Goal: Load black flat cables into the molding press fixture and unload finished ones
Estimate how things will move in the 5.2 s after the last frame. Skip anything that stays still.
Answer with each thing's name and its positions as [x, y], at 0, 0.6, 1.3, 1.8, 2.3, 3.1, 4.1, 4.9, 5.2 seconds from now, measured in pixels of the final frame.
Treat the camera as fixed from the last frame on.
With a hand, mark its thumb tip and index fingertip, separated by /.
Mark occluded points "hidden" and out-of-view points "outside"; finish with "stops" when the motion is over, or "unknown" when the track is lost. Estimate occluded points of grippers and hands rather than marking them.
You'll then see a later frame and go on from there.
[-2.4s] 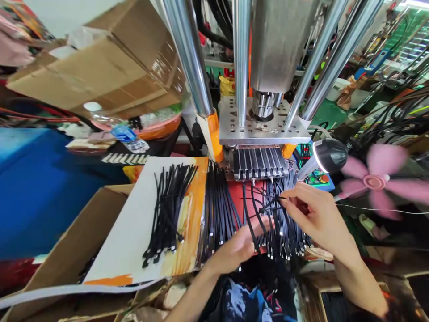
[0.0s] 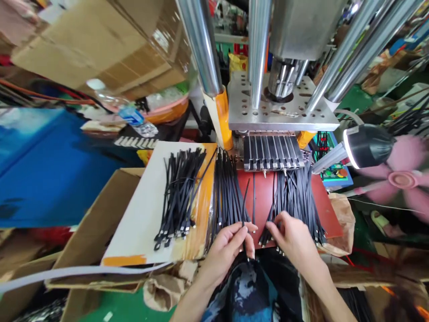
black flat cable: [244, 219] [261, 216] [272, 218] [262, 203] [246, 153] hidden hidden [251, 149] [251, 149]
black flat cable: hidden [267, 214] [274, 227] [262, 206] [255, 153] hidden hidden [257, 150] [257, 150]
black flat cable: hidden hidden hidden hidden hidden hidden hidden [264, 231] [267, 221]
left hand: [250, 226]/[256, 229] [264, 229]/[270, 241] [272, 203]/[276, 209] [264, 179]/[267, 185] [246, 140]/[247, 138] [254, 180]/[257, 164] [248, 157]/[249, 156] [267, 212]/[261, 226] [268, 232]/[262, 245]
right hand: [267, 227]/[272, 233] [266, 251]/[265, 248] [274, 222]/[267, 223] [253, 212]/[262, 222] [253, 146]/[259, 157] [252, 139]/[253, 141] [273, 153]/[270, 151] [269, 223]/[275, 238] [266, 231]/[269, 241]

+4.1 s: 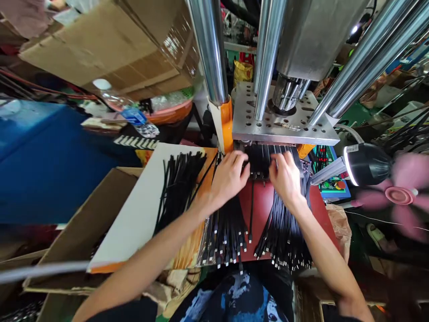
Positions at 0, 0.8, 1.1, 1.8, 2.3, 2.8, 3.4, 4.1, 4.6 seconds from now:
black flat cable: hidden [261, 244] [265, 233] [264, 228] [270, 231] [262, 161] hidden hidden hidden
black flat cable: hidden hidden [273, 241] [273, 236] [275, 232] [274, 200] [267, 159] hidden hidden
left hand: [249, 166]/[249, 164] [265, 224]/[258, 238] [265, 246]/[258, 259] [276, 207]/[274, 215] [284, 222]/[278, 234] [262, 155]/[261, 160] [258, 180]/[266, 174] [271, 181]/[270, 163] [266, 148]/[265, 146]
right hand: [274, 164]/[271, 161] [267, 236]/[272, 252] [264, 244]/[265, 255] [260, 240]/[258, 255] [266, 239]/[266, 254] [267, 210]/[280, 223] [263, 152]/[266, 159] [278, 165]/[268, 158] unknown

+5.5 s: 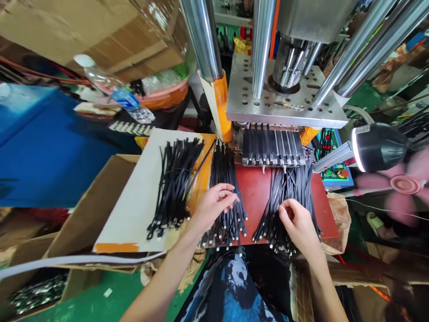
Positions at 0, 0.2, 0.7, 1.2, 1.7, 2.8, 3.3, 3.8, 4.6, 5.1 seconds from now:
black flat cable: hidden [249, 201] [271, 214] [271, 213] [271, 209] [276, 147] hidden hidden [275, 145] [275, 145]
black flat cable: hidden [268, 235] [277, 212] [278, 219] [278, 210] [283, 146] stops
left hand: [240, 194]/[236, 191] [256, 209]/[254, 204] [269, 242]/[267, 245] [281, 203]/[281, 212] [289, 203]/[277, 210] [273, 163]/[281, 158] [279, 174]/[283, 158] [281, 149]/[280, 135] [240, 180]/[235, 181] [237, 193]/[226, 202]
right hand: [279, 208]/[280, 215] [269, 231]/[272, 242] [274, 213]/[270, 222] [275, 217]/[272, 226] [271, 210]/[267, 222] [277, 138]/[280, 148] [278, 138]/[284, 143] [287, 142]/[280, 137] [288, 186]/[293, 187] [287, 204]/[289, 212]

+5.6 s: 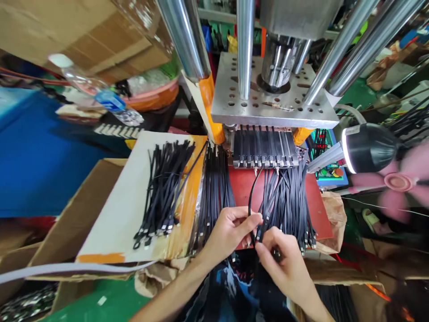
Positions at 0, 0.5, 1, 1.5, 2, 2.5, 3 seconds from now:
black flat cable: [250, 213] [271, 234] [271, 230] [270, 226] [263, 200] [279, 150] hidden
black flat cable: [260, 237] [277, 226] [283, 228] [279, 224] [266, 200] [290, 151] [292, 150]
left hand: [263, 217]/[258, 231] [275, 265]/[255, 277] unknown
right hand: [261, 243]/[268, 257] [272, 226]/[263, 233] [278, 228]/[271, 240] [271, 231]/[265, 231] [252, 231]/[262, 244] [287, 144]/[291, 152] [284, 138]/[284, 141]

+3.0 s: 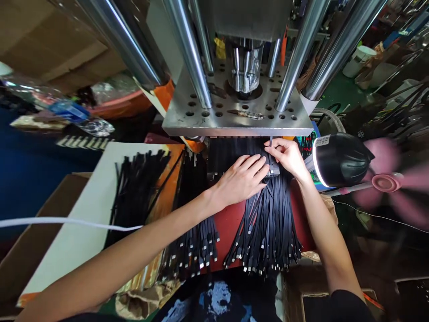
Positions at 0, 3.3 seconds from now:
left hand: [263, 183]/[268, 169] [167, 261]/[176, 249]
right hand: [262, 147]/[264, 149] [274, 180]/[265, 166]

